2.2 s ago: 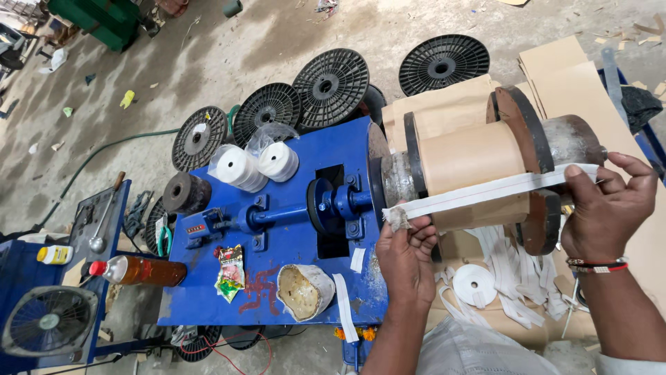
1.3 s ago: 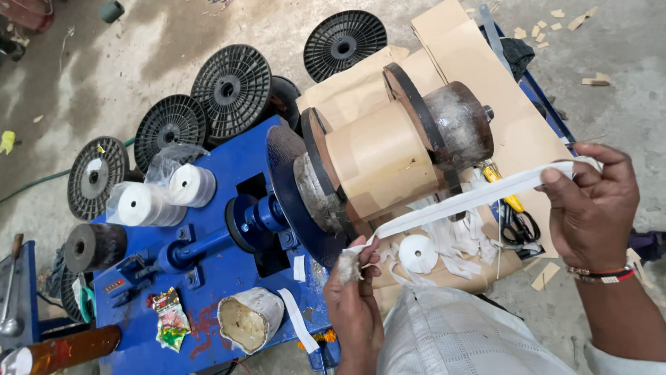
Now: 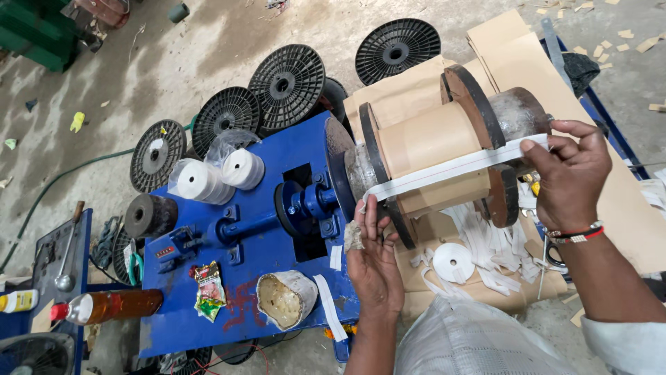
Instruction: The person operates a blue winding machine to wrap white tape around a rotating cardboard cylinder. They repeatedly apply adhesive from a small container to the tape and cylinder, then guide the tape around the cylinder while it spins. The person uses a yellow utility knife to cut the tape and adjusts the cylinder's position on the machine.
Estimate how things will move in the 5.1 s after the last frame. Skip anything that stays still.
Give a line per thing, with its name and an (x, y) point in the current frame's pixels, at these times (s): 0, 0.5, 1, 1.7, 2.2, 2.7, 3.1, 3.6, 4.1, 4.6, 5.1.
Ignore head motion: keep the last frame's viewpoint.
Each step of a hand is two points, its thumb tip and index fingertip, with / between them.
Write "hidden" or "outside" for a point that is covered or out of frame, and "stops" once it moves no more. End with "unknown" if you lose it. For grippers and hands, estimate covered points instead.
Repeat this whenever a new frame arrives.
white tape strip: (454, 167) (605, 185) (596, 128) (575, 149) stops
white tape strip: hidden hidden hidden hidden (573, 274) (510, 270) (484, 205) (465, 177) (471, 159) (462, 160) (460, 158)
left hand: (353, 230)/(359, 199) (452, 311)/(474, 282) (431, 296)/(427, 277) (437, 300)/(428, 275) (481, 269)/(489, 242) (434, 282)/(451, 277) (397, 256)/(401, 245) (380, 221)/(379, 211) (375, 202)/(371, 184) (375, 199)/(370, 179) (372, 194)/(370, 177)
right hand: (528, 142)/(558, 124) outside (619, 116)/(633, 100) (487, 195)/(496, 184) (564, 261)/(553, 238) (551, 270)/(540, 247) (563, 165)/(578, 147) (542, 146)/(581, 120) (527, 138)/(569, 126) (522, 137)/(559, 127) (516, 137)/(553, 125)

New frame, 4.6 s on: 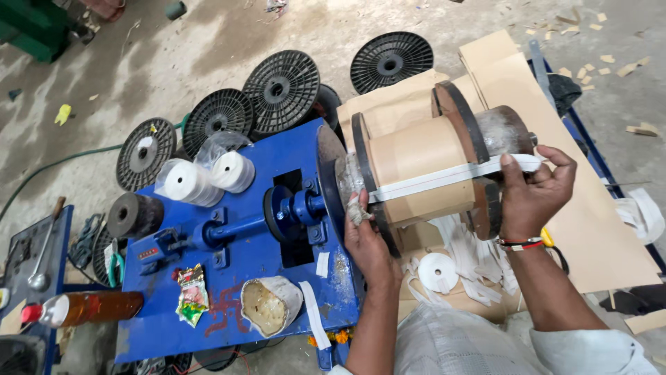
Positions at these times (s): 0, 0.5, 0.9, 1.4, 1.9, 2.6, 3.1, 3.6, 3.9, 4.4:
cardboard cylinder on flanged winding former: (420, 170) (420, 170) (420, 170) (420, 170) (420, 170) (425, 173) (426, 168) (411, 179) (403, 185) (389, 194)
white tape strip: (447, 177) (446, 176) (450, 176) (435, 177) (433, 183) (436, 193) hidden hidden hidden hidden
left hand: (361, 210)/(358, 190) (358, 205)/(358, 188) (358, 206)/(351, 187) (393, 227)/(355, 195) (397, 235)/(351, 201) (351, 246)/(324, 213) (358, 252)/(339, 217) (387, 258)/(364, 230) (382, 262)/(358, 240) (377, 263)/(352, 238)
right hand: (506, 159)/(541, 152) (500, 158)/(535, 149) (509, 157)/(566, 130) (432, 233)/(435, 195) (432, 206)/(460, 170) (487, 213)/(511, 202) (494, 247)/(546, 231) (287, 330)/(272, 287) (272, 351)/(259, 294) (280, 345)/(267, 299)

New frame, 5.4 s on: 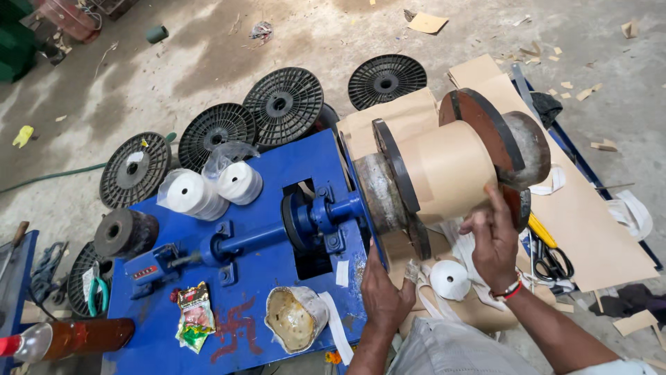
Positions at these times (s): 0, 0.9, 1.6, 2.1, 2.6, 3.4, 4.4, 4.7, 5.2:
white tape strip: hidden hidden hidden hidden hidden hidden hidden (517, 260) (514, 277)
left hand: (408, 272)/(372, 243) (417, 270)/(375, 241) (411, 273)/(373, 244) (392, 292)/(373, 272) (404, 287)/(383, 264) (393, 292)/(379, 272) (417, 329)/(411, 306) (434, 313)/(424, 295) (502, 304)/(498, 274)
right hand: (473, 219)/(481, 188) (447, 207)/(444, 173) (488, 200)/(488, 171) (517, 176)/(508, 153) (427, 239)/(426, 213) (449, 247)/(453, 233) (494, 255)/(500, 241) (527, 249)/(534, 233) (528, 256)/(531, 239)

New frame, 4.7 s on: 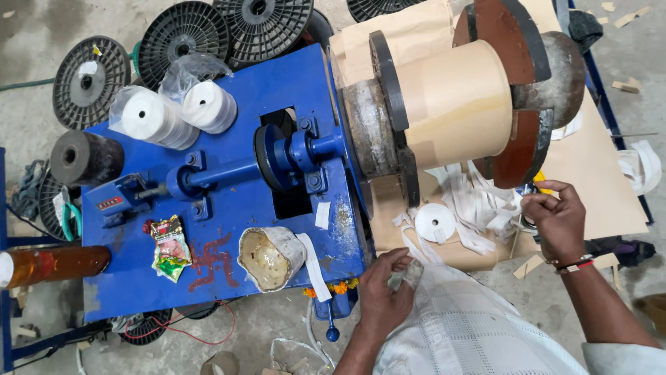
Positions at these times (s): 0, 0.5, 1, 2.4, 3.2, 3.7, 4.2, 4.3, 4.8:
white tape strip: (512, 211) (506, 235) (504, 244) (508, 158) (503, 111) (500, 103) (500, 104) (498, 106) (509, 100)
left hand: (415, 270)/(406, 252) (487, 263)/(489, 232) (481, 231)/(494, 222) (401, 207)/(406, 193) (386, 170)/(378, 148) (398, 162)/(387, 135) (393, 164)/(386, 140) (394, 164)/(385, 139) (415, 183)/(381, 147)
right hand: (525, 201)/(536, 184) (525, 212)/(532, 193) (520, 215)/(532, 195) (598, 126)/(646, 103) (571, 82)/(622, 57) (560, 78)/(614, 54) (558, 77)/(615, 50) (556, 78)/(615, 49) (606, 94)/(649, 68)

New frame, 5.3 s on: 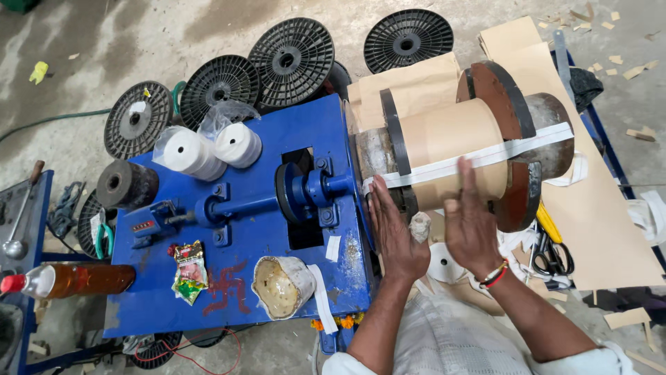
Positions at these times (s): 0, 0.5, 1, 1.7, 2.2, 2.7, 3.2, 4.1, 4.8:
cardboard cylinder on flanged winding former: (454, 154) (450, 159) (453, 164) (467, 166) (449, 156) stops
white tape strip: (468, 160) (465, 161) (458, 143) (449, 119) (435, 111) stops
left hand: (428, 215)/(374, 183) (428, 253)/(388, 207) (376, 238)/(364, 195) (398, 256)/(381, 218) (395, 271)/(372, 234) (388, 267)/(369, 235) (391, 268)/(372, 232) (403, 278)/(390, 247) (394, 280)/(380, 243)
right hand: (451, 199)/(473, 159) (515, 178)/(551, 158) (518, 243)/(578, 233) (480, 224)/(482, 183) (448, 204)/(476, 170) (443, 215)/(484, 169) (440, 233)/(432, 183) (280, 331)/(268, 278) (419, 273)/(422, 237)

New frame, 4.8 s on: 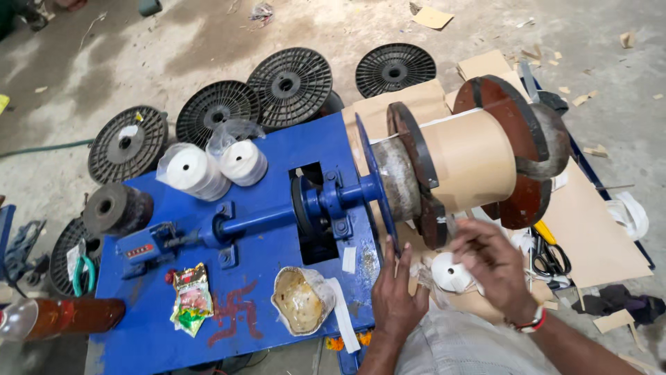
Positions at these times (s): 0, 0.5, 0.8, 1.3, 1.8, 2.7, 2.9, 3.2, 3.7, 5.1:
white tape strip: hidden hidden hidden hidden hidden (491, 244) (521, 242) (510, 248) (505, 248) (503, 253)
left hand: (423, 281)/(407, 245) (416, 277)/(404, 242) (419, 275)/(407, 241) (428, 277)/(416, 244) (420, 271)/(412, 241) (432, 306)/(423, 283) (445, 306)/(437, 281) (473, 286)/(467, 262) (475, 291)/(468, 272) (469, 291)/(462, 274)
right hand: (461, 263)/(457, 227) (543, 175)/(537, 146) (553, 174)/(550, 148) (420, 217)/(416, 187) (443, 221)/(435, 199) (497, 249)/(498, 236) (532, 238)/(542, 225) (513, 254)/(517, 240) (507, 257)/(515, 245) (516, 255)/(524, 242)

